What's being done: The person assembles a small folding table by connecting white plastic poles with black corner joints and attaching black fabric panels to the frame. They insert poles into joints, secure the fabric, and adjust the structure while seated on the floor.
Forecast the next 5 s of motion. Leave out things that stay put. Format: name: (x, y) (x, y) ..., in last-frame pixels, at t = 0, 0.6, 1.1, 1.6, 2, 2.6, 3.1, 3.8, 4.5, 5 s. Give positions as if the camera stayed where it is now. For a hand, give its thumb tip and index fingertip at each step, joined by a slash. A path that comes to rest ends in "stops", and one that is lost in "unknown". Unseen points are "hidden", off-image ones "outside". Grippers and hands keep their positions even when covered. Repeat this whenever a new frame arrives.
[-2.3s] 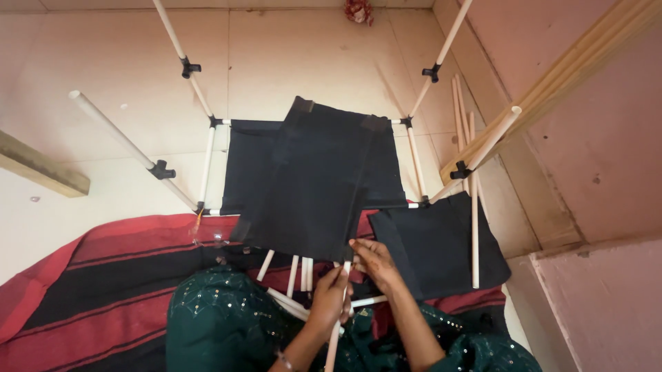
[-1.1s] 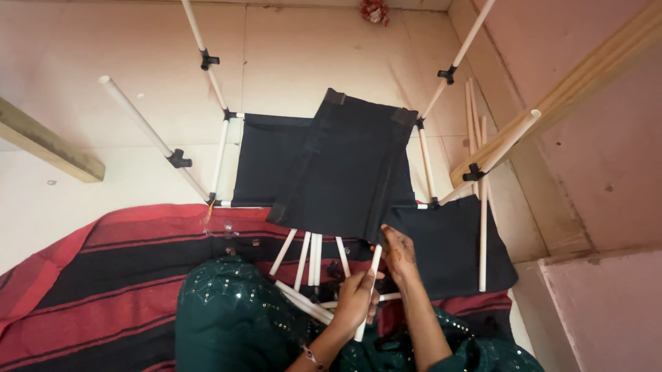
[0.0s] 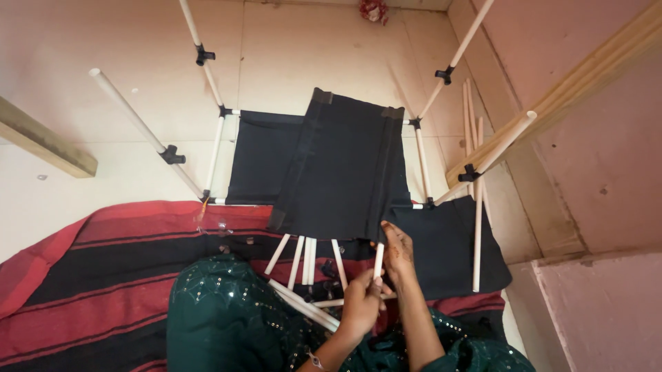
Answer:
long white plastic pole: (382, 212) (387, 191) (385, 185) (387, 181) (387, 188) (362, 180) stops
long white plastic pole: (478, 205) (478, 205) (479, 203) (485, 204) (520, 198) (334, 141) (233, 174) (240, 271) (230, 301) (232, 295)
left hand: (379, 277)/(385, 272) (376, 261)/(381, 256) (372, 257)/(378, 264) (367, 261)/(374, 257) (377, 267)/(375, 265) (359, 241)/(349, 218) (264, 227)/(260, 205) (240, 285)/(259, 299) (227, 328)/(240, 310) (231, 316)/(241, 298)
right hand: (385, 223)/(378, 223) (380, 230)/(374, 231) (470, 250)/(483, 250) (477, 260)/(478, 262) (489, 255)/(471, 253) (333, 261)/(347, 250) (329, 258)/(320, 262) (318, 265)/(315, 275) (314, 268)/(314, 271) (311, 269)/(312, 272)

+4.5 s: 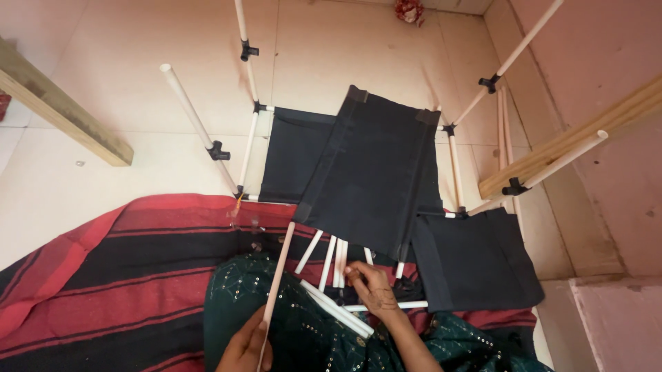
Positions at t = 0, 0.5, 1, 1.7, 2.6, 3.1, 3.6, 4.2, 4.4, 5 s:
black fabric panel with taped corners: (372, 174) (372, 174) (373, 171) (371, 173) (377, 169) (370, 159) (368, 169) (365, 175) stops
long white plastic pole: (272, 300) (275, 293) (278, 291) (294, 292) (324, 282) (329, 273) (322, 226) (329, 195) (330, 192) (335, 183)
left hand: (261, 324)/(272, 307) (266, 313)/(274, 295) (266, 307)/(284, 313) (300, 238)/(315, 242) (330, 254)/(337, 261) (329, 248)/(339, 250) (322, 248)/(331, 255) (320, 247)/(331, 260) (321, 242)/(330, 259) (321, 251)/(326, 253)
right hand: (348, 270)/(346, 273) (345, 271)/(345, 273) (308, 228)/(311, 218) (316, 235)/(319, 229) (330, 201)/(340, 211) (323, 213)/(333, 223) (320, 217)/(322, 235) (324, 223)/(320, 242) (326, 222)/(325, 236) (323, 230)/(323, 242)

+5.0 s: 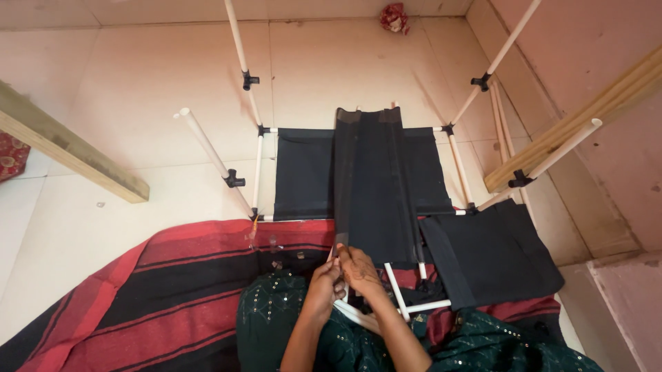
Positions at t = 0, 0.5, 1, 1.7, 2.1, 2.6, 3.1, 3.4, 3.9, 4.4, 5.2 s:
black fabric panel with taped corners: (373, 186) (370, 184) (374, 179) (378, 195) (387, 191) (380, 192) (373, 173) (351, 168) (364, 162) (365, 171) (360, 186)
long white plastic pole: (408, 189) (411, 185) (432, 189) (429, 210) (441, 225) (427, 223) (384, 195) (339, 180) (347, 165) (362, 174) (366, 179)
long white plastic pole: (346, 196) (337, 185) (331, 174) (339, 180) (351, 162) (344, 160) (353, 165) stops
left hand: (340, 264)/(344, 265) (335, 253)/(337, 264) (320, 250)/(335, 256) (304, 247)/(315, 251) (303, 240)/(315, 244) (278, 207)/(291, 212) (227, 199)/(211, 196) (227, 186)/(212, 176) (230, 186)/(218, 177) (230, 188)/(219, 179) (240, 183)/(217, 177)
right hand: (339, 243)/(340, 255) (415, 248)/(426, 241) (424, 243)/(423, 247) (420, 267)/(415, 268) (412, 271)/(408, 275) (384, 277)/(379, 274) (333, 233)/(327, 233) (281, 200)/(275, 200) (262, 184)/(259, 182) (254, 184)/(249, 182) (416, 246)/(412, 230)

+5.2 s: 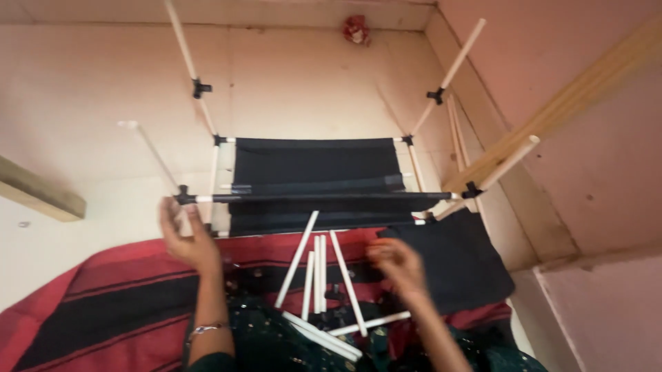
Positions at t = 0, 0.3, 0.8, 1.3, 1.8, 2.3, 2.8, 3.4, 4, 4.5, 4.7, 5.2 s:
left hand: (192, 206)/(166, 200) (188, 213)/(148, 218) (416, 233)/(409, 221) (444, 198)/(441, 193) (445, 194)/(443, 192) (447, 196)/(444, 193) (449, 196)/(447, 194) (455, 199)/(454, 197) (328, 236)/(325, 233) (304, 242)/(295, 226) (304, 241)/(295, 228) (305, 249)/(296, 243)
right hand: (380, 262)/(376, 245) (497, 247)/(499, 243) (487, 194)/(503, 173) (476, 195)/(478, 181) (477, 193)/(481, 182) (474, 193)/(479, 182) (470, 195)/(478, 183) (468, 195)/(471, 184) (474, 211)/(488, 221) (387, 243)/(384, 228) (367, 240)/(372, 220) (368, 249)/(373, 230)

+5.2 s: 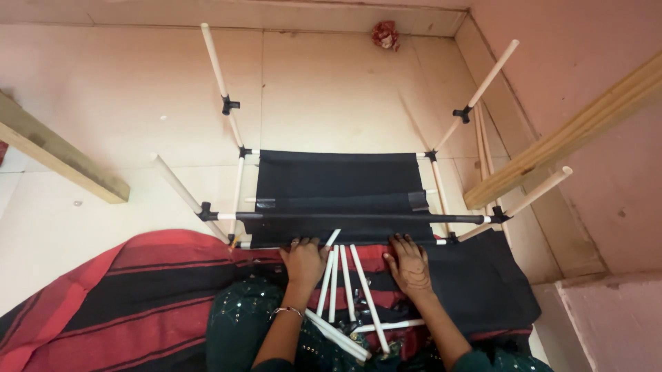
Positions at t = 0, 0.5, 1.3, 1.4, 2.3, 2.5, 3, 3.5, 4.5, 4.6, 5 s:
black fabric panel with taped corners: (343, 216) (343, 216) (335, 234) (378, 220) (358, 179) (358, 181) (360, 180) (354, 179) (336, 167) stops
long white plastic pole: (341, 197) (341, 197) (336, 204) (338, 208) (340, 126) (346, 123) (345, 123) stops
left hand: (326, 250)/(318, 244) (339, 246)/(335, 245) (245, 185)/(248, 186) (241, 169)/(236, 165) (221, 84)/(219, 92) (224, 89)/(219, 92) (223, 90)/(219, 93) (225, 91)/(222, 93) (229, 94)/(214, 86) (228, 96)/(207, 90) (351, 82)/(343, 69)
right hand: (387, 256)/(393, 238) (367, 278)/(372, 269) (254, 210)/(256, 199) (245, 212)/(241, 202) (244, 114)/(241, 109) (241, 111)/(241, 110) (246, 111)/(244, 111) (240, 110)/(238, 108) (381, 97)/(384, 81) (442, 92)/(447, 74) (517, 101)/(515, 90)

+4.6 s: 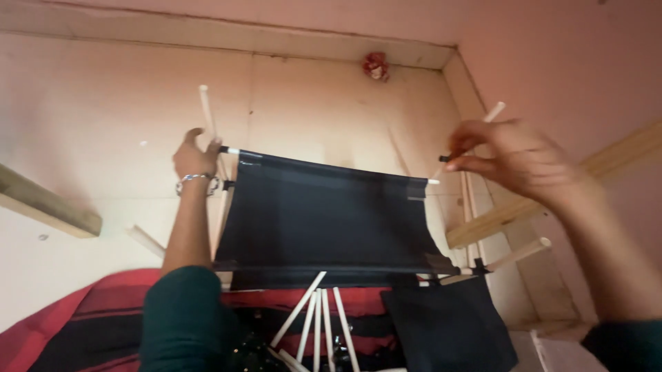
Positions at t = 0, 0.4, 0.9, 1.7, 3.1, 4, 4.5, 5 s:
black fabric panel with taped corners: (331, 217) (331, 217) (319, 224) (325, 216) (321, 217) (326, 217) (325, 215) (341, 214)
long white plastic pole: (333, 167) (333, 167) (320, 170) (320, 157) (320, 160) (325, 158) (324, 156) (335, 156)
left hand: (219, 141)/(196, 133) (353, 140)/(345, 128) (441, 178)/(440, 175) (452, 160)/(443, 159) (451, 164)/(442, 164) (452, 164)/(442, 162) (448, 163)/(439, 164) (463, 202)/(471, 191)
right hand: (451, 169)/(455, 150) (516, 168)/(513, 154) (467, 144)/(471, 133) (465, 152)/(463, 151) (463, 154)/(461, 153) (456, 162)/(458, 154) (454, 162)/(457, 154) (522, 207)/(496, 197)

